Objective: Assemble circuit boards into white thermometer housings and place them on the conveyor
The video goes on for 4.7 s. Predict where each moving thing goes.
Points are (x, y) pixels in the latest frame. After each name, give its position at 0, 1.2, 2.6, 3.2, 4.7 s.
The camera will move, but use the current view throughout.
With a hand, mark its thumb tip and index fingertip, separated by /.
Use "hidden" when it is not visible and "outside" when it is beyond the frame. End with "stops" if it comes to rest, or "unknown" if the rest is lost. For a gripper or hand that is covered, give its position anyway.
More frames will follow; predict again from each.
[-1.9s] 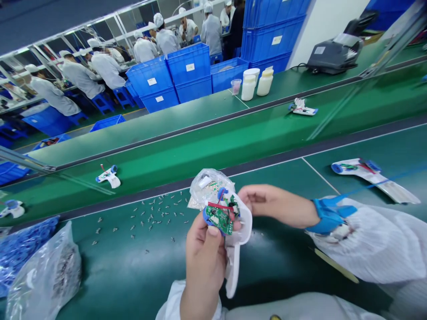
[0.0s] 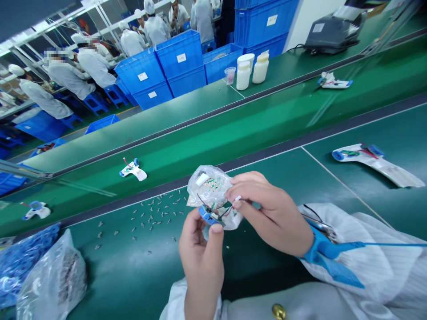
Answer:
white thermometer housing with circuit board: (224, 213) (257, 261) (256, 252) (257, 223) (289, 109)
white thermometer housing with circuit board: (133, 169) (133, 169) (133, 169) (133, 169) (265, 225)
left hand: (219, 217)/(215, 209) (247, 252)/(241, 236) (254, 251)/(234, 211) (252, 241)/(232, 202) (246, 218)/(233, 198)
right hand: (233, 198)/(229, 210) (260, 230)/(290, 254) (258, 232)/(292, 248) (252, 193)/(263, 205) (305, 250)/(256, 247)

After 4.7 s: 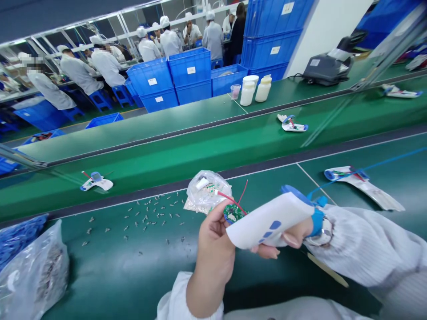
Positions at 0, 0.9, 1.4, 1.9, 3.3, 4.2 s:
white thermometer housing with circuit board: (268, 221) (246, 233) (240, 231) (230, 228) (251, 257) (254, 251)
left hand: (247, 220)/(234, 201) (237, 229)/(220, 208) (236, 231)/(221, 213) (225, 224)/(210, 207) (241, 238)/(241, 210) (252, 249)/(243, 216)
right hand: (301, 251)/(254, 251) (243, 204)/(240, 209) (233, 204)/(236, 214) (227, 212)/(233, 226) (251, 226)/(283, 241) (254, 234)/(276, 252)

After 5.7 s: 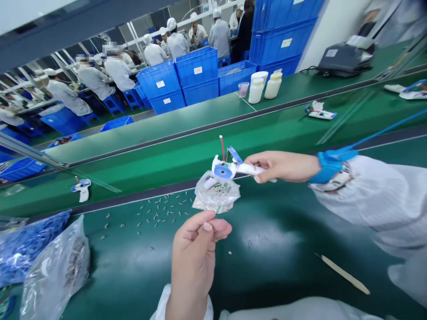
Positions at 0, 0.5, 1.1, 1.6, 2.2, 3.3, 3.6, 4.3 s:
white thermometer housing with circuit board: (232, 168) (243, 204) (243, 221) (218, 214) (237, 225) (248, 228) (260, 242) (282, 261)
left hand: (216, 219)/(213, 213) (260, 236)/(259, 255) (241, 217)/(244, 212) (223, 215)/(210, 205) (232, 225)/(222, 211) (228, 222)/(218, 208) (238, 238)/(224, 216) (250, 251)/(238, 225)
right hand: (252, 180)/(248, 175) (253, 200)/(252, 206) (255, 201)/(245, 192) (248, 226)/(236, 203) (233, 220)/(236, 226) (237, 207)/(239, 222) (245, 222)/(257, 243) (261, 235)/(280, 258)

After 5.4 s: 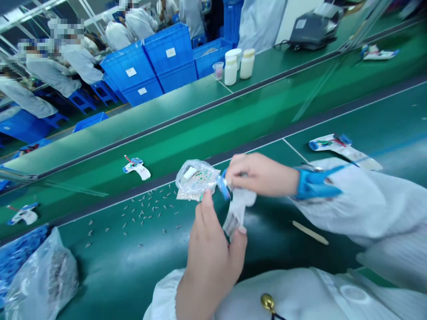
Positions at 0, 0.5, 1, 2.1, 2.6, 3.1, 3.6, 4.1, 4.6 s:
white thermometer housing with circuit board: (236, 201) (316, 81) stops
white thermometer housing with circuit board: (344, 148) (346, 145) (291, 147) (207, 205) (238, 239) (249, 245) (226, 232) (223, 226) (232, 238)
right hand: (229, 177)/(232, 187) (338, 121)/(341, 119) (288, 155)/(287, 156) (223, 180)/(217, 180) (217, 215)/(221, 227) (227, 226)/(233, 230) (220, 199)/(223, 213) (217, 205)/(226, 221) (227, 215)/(241, 234)

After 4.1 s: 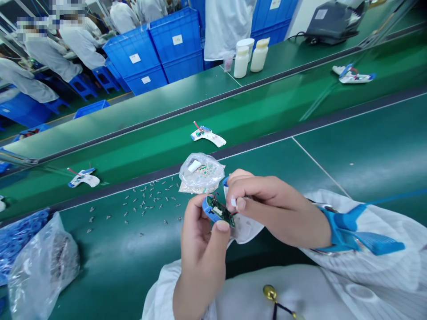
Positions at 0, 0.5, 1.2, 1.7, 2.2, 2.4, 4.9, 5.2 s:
white thermometer housing with circuit board: (208, 136) (208, 136) (208, 136) (208, 136) (208, 136) (208, 136) (248, 225) (230, 204)
left hand: (224, 214)/(219, 201) (233, 235)/(226, 204) (238, 240)/(233, 206) (241, 231)/(227, 191) (223, 215)/(218, 193) (221, 216)/(218, 195) (221, 241)/(237, 212) (208, 221)/(214, 196)
right hand: (228, 199)/(236, 216) (238, 209)/(251, 230) (244, 215)/(262, 236) (235, 213)/(265, 235) (235, 206)/(248, 227) (238, 212)/(244, 232) unknown

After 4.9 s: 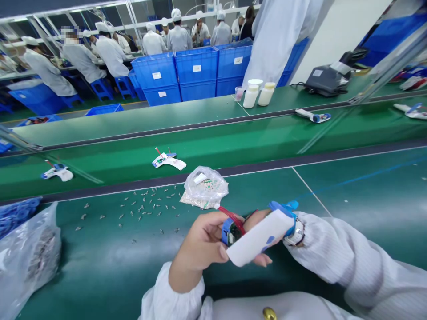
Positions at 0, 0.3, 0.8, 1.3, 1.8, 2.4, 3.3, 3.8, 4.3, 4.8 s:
white thermometer housing with circuit board: (258, 237) (235, 218) (227, 212) (240, 213) (233, 211) (246, 211) (254, 213) (249, 216) (259, 209) (311, 122)
white thermometer housing with circuit board: (169, 161) (169, 161) (169, 161) (169, 161) (169, 161) (169, 161) (169, 161) (169, 161) (169, 161) (250, 144)
left hand: (233, 250)/(243, 227) (221, 228)/(222, 208) (229, 222)/(218, 207) (233, 225)/(222, 209) (224, 217)/(211, 203) (234, 225)/(221, 206) (239, 232)/(229, 205) (237, 238)/(225, 200) (244, 239)/(228, 201) (245, 256)/(252, 228)

